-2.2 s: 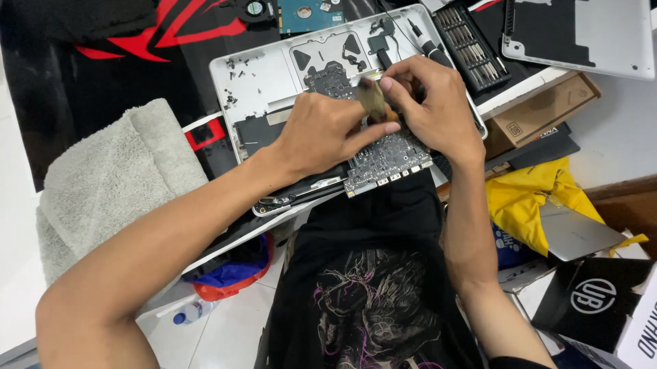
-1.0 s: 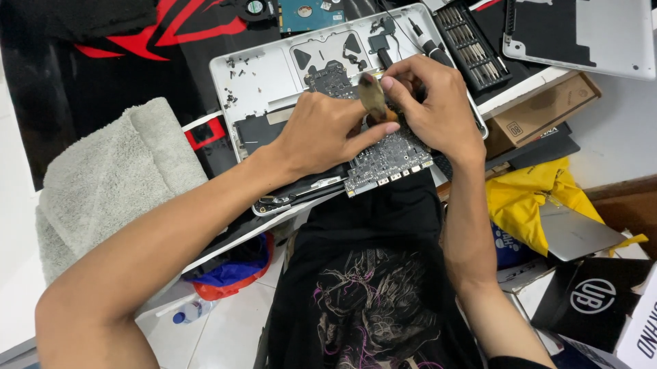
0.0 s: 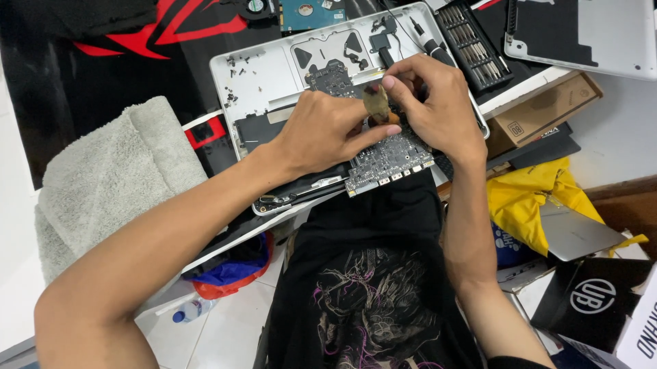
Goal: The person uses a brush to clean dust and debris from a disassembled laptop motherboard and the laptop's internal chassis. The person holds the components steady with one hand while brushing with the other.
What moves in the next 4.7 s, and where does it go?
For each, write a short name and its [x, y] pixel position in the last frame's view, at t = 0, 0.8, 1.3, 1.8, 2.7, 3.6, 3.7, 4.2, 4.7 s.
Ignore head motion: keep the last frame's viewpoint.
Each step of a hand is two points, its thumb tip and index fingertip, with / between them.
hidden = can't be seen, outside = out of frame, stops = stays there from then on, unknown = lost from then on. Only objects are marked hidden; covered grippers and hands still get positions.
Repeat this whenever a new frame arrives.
paintbrush with worn yellowish handle: [379, 107] [370, 96] [368, 95] [367, 93] [367, 89] [365, 86] [365, 86] [361, 92] [373, 72]
left hand: [395, 132]/[384, 118] [391, 124]/[354, 128] [391, 124]/[348, 131] [390, 122]/[347, 132] [390, 120]/[352, 128] [388, 119]/[346, 126] [391, 121]/[345, 128] [382, 114]/[348, 137] [381, 102]/[352, 112]
right hand: [386, 78]/[385, 81] [387, 80]/[386, 81] [387, 79]/[386, 81] [387, 79]/[386, 82] [387, 79]/[386, 81] [398, 93]/[384, 82] [388, 112]/[379, 93] [369, 120]/[378, 103] [373, 112]/[384, 94]

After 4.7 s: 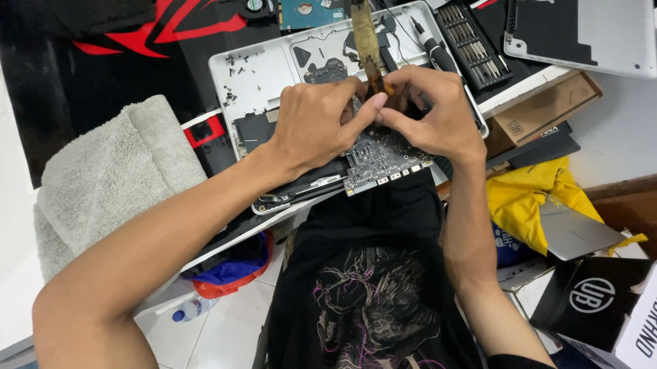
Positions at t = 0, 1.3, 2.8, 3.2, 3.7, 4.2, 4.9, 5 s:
paintbrush with worn yellowish handle: [373, 70] [406, 60] [414, 57] [417, 54] [416, 55] [418, 62] stops
right hand: [373, 110]/[384, 93] [380, 94]/[407, 88] [391, 92]/[404, 86] [389, 86]/[403, 77] [387, 88]/[403, 77] [388, 93]/[402, 81] stops

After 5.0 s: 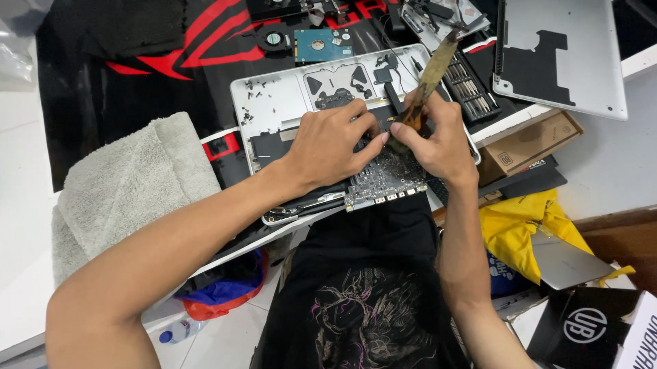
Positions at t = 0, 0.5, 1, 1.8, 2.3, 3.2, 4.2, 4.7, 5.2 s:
paintbrush with worn yellowish handle: [421, 95] [419, 101] [419, 101] [420, 94] [420, 95] [405, 97] [382, 102] [377, 91] [388, 95]
left hand: [385, 132]/[368, 137] [386, 132]/[369, 136] [385, 132]/[368, 137] [385, 133]/[368, 136] [385, 133]/[368, 137] [387, 141]/[383, 106] [384, 133]/[376, 111] [381, 124]/[371, 102] [385, 131]/[375, 110]
right hand: [393, 123]/[405, 113] [390, 127]/[402, 118] [389, 128]/[402, 118] [392, 117]/[406, 111] [391, 118]/[403, 110] [374, 126]/[387, 127] [399, 100]/[389, 96] [397, 99]/[389, 95] [395, 101]/[390, 105]

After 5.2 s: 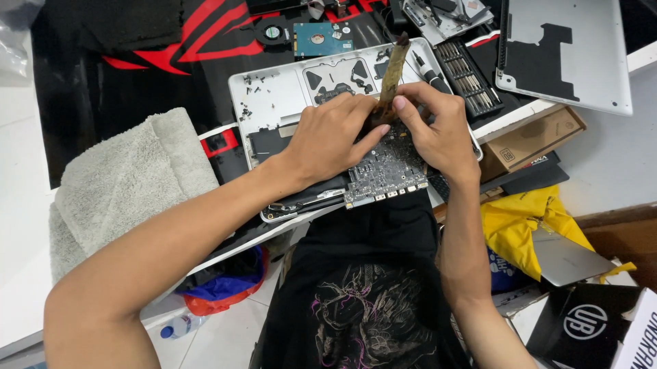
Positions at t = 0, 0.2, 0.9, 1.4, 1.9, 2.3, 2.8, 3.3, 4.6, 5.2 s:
paintbrush with worn yellowish handle: [389, 90] [389, 90] [387, 93] [387, 92] [401, 82] [407, 74] [415, 84] [441, 96] [449, 114] [456, 113]
left hand: [385, 127]/[376, 106] [385, 128]/[375, 106] [384, 129]/[374, 107] [385, 130]/[374, 107] [387, 129]/[381, 102] [386, 130]/[377, 116] [386, 130]/[374, 121] [386, 127]/[376, 117] [382, 131]/[377, 124] [383, 130]/[375, 129]
right hand: [396, 96]/[391, 100] [397, 97]/[391, 100] [384, 118]/[388, 107] [376, 122]/[386, 108] [407, 98]/[409, 82] [417, 87]/[423, 75] [423, 82]/[444, 65] [472, 94]/[471, 80] [383, 108]/[390, 120] [402, 105]/[400, 132]

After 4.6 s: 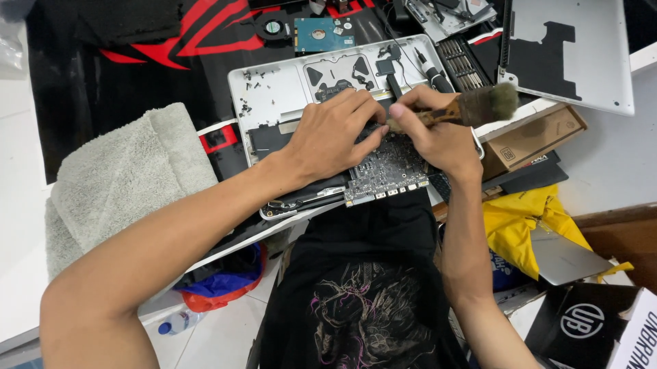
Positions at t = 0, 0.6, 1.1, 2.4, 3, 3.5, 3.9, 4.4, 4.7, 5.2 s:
paintbrush with worn yellowish handle: [452, 112] [459, 110] [458, 115] [460, 112] [460, 110] [462, 110] stops
right hand: [385, 105]/[392, 117] [404, 102]/[402, 129] [402, 97]/[400, 125] [405, 100]/[402, 130] [404, 101]/[402, 129] [403, 102]/[402, 132] [412, 89]/[406, 119] stops

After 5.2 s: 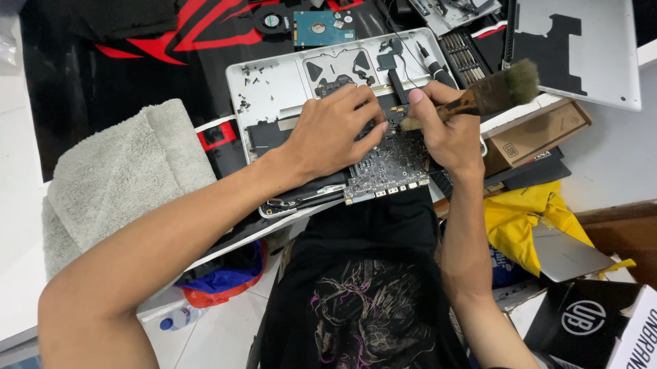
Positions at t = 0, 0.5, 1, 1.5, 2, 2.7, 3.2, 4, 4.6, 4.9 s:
right hand: [410, 88]/[407, 117] [411, 85]/[407, 114] [418, 78]/[409, 108] [419, 80]/[412, 110] [420, 79]/[413, 111] [417, 80]/[412, 110] stops

